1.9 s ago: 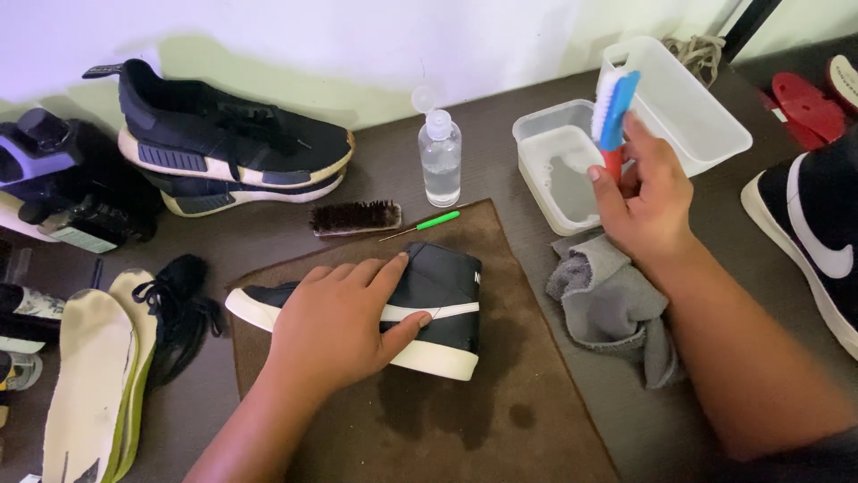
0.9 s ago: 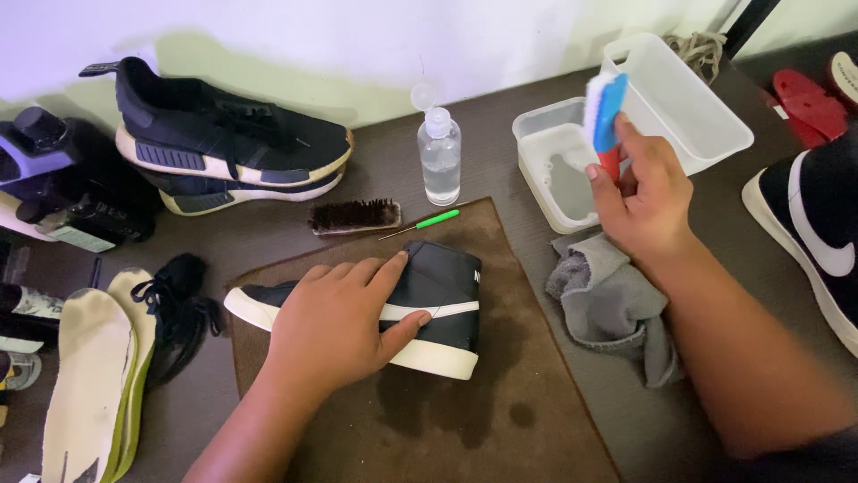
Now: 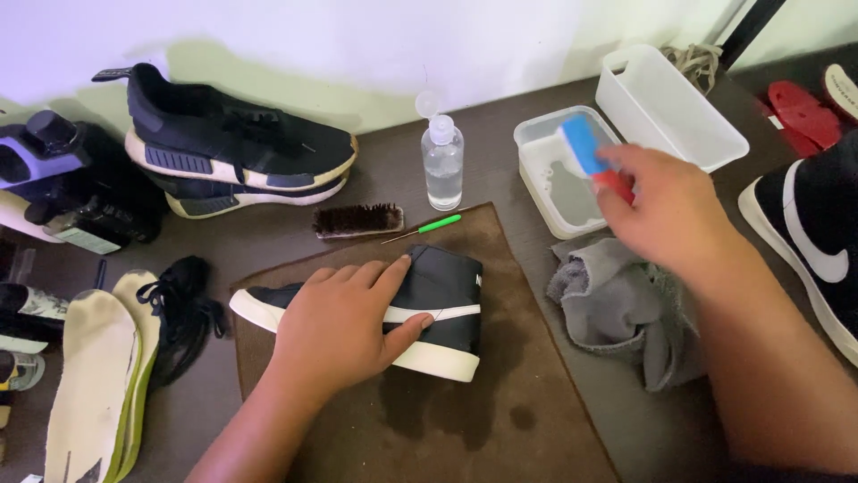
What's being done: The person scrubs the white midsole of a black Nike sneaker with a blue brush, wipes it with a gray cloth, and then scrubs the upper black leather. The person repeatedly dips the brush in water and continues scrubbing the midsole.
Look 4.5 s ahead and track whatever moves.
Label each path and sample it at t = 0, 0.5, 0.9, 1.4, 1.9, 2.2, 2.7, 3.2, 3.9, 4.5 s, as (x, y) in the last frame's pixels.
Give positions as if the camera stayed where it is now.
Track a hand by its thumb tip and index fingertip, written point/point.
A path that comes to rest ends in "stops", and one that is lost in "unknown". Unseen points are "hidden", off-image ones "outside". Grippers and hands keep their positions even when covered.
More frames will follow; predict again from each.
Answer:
blue and red scrub brush: (593, 156) (604, 142) (604, 140) (607, 138) (599, 144) (599, 153) (623, 125) (600, 143) (534, 320) (469, 387)
black Nike high-top sneaker with white midsole: (390, 314) (390, 313) (389, 314) (389, 315) (389, 314) (391, 314) (381, 317) (383, 317) (384, 320) (373, 318)
left hand: (425, 317)/(402, 259) (425, 317)/(402, 257) (424, 316)/(401, 257) (423, 317)/(400, 259) (423, 316)/(401, 259) (423, 316)/(399, 260) (427, 395)/(407, 345) (419, 388)/(414, 323) (460, 307)/(435, 255) (443, 297)/(444, 255)
right hand: (602, 186)/(605, 149) (610, 178)/(621, 135) (611, 179)/(639, 107) (615, 179)/(631, 124) (611, 176)/(609, 151) (613, 183)/(612, 158) (632, 164)/(645, 114) (616, 180)/(622, 129) (528, 281)/(547, 281) (437, 356)/(462, 341)

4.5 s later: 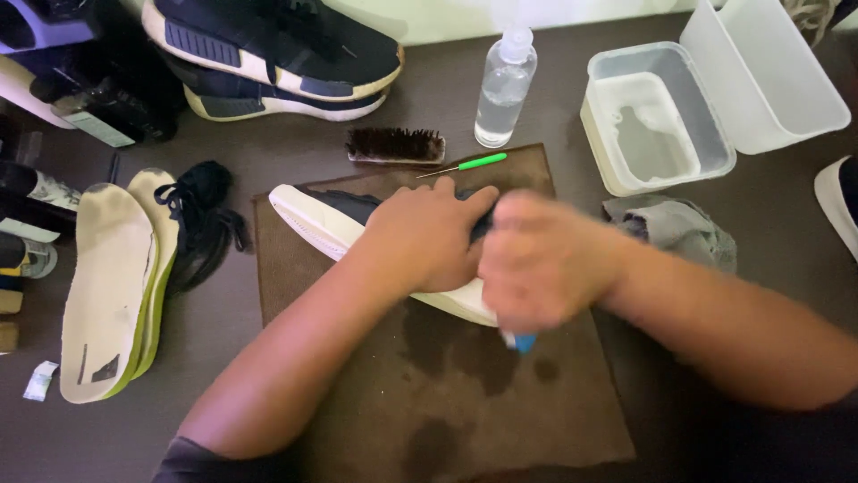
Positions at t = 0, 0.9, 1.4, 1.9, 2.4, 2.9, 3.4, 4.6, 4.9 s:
blue and red scrub brush: (519, 335) (520, 317) (518, 329) (506, 357) (500, 357) (492, 358) (499, 346) (510, 333) (511, 320)
left hand: (490, 239)/(492, 195) (490, 245)/(493, 192) (492, 253)/(496, 197) (491, 252)/(494, 197) (494, 251)/(496, 199) (486, 260)/(498, 198) (494, 256)/(500, 200) stops
right hand: (489, 299)/(515, 288) (515, 286)/(528, 283) (512, 273)/(522, 282) (499, 290)/(514, 294) (485, 290)/(514, 297) (479, 286)/(504, 297) (489, 315)/(506, 312) (498, 315)/(509, 309) (512, 310)/(519, 306)

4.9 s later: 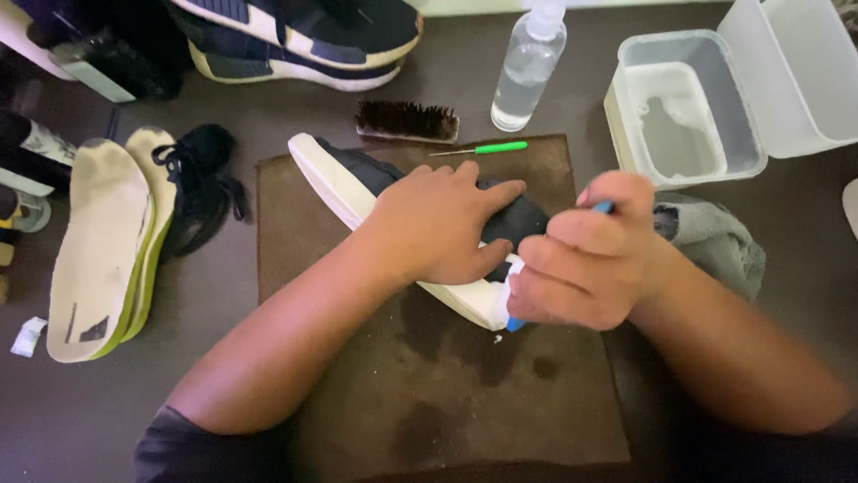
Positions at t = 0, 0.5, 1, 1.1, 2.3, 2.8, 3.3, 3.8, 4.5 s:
blue and red scrub brush: (515, 311) (509, 316) (504, 323) (496, 345) (498, 295) (493, 324) (482, 345) (476, 370) (491, 354)
left hand: (505, 248)/(515, 190) (498, 250)/(518, 196) (493, 247)/(498, 226) (497, 251)/(510, 217) (484, 247)/(476, 239) (476, 244)/(474, 239) (495, 244)/(513, 209) (491, 243)/(518, 211) (482, 249)/(495, 221)
right hand: (518, 301)/(524, 297) (489, 275)/(517, 292) (471, 283)/(510, 298) (466, 288)/(509, 304) (473, 256)/(491, 271) (465, 270)/(501, 292) (460, 274)/(494, 291) (458, 291)/(491, 310) (476, 281)/(497, 293)

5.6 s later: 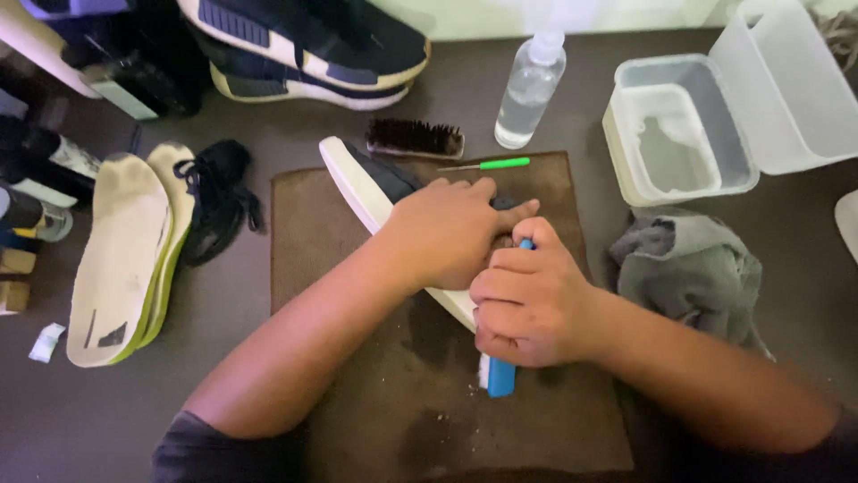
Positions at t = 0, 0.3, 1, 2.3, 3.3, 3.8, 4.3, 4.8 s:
blue and red scrub brush: (499, 368) (501, 373) (508, 337) (514, 347) (508, 359) (495, 379) (481, 381) (489, 358)
left hand: (492, 260)/(517, 235) (502, 246)/(525, 221) (506, 245)/(530, 212) (509, 242)/(535, 207) (505, 247)/(528, 216) (502, 250)/(522, 221) (500, 253)/(523, 225) (504, 232)/(521, 198)
right hand: (485, 293)/(514, 312) (487, 297)/(513, 311) (507, 278)/(534, 295) (502, 327)/(522, 330) (499, 312)/(518, 322) (478, 313)/(505, 323) (468, 308)/(500, 319) (478, 286)/(514, 300)

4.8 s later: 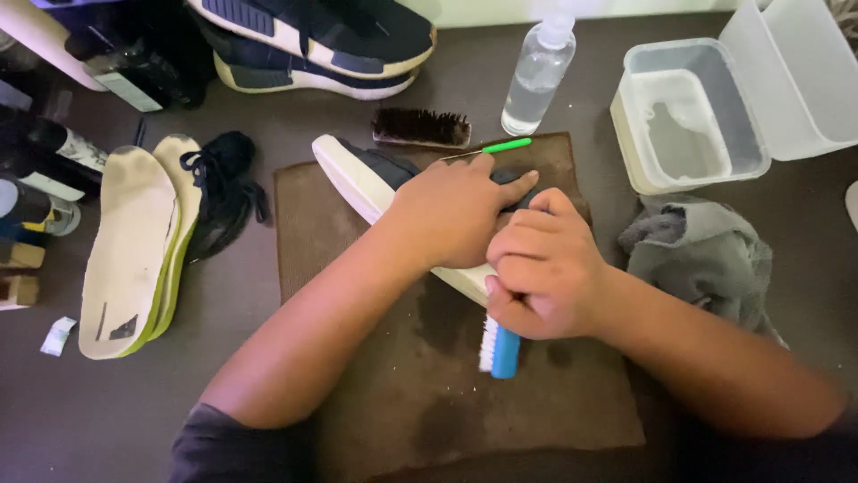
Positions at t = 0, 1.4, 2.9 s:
blue and red scrub brush: (500, 345) (508, 317) (545, 282)
right hand: (489, 274)/(524, 288) (517, 236)/(553, 255) (558, 246)/(577, 259)

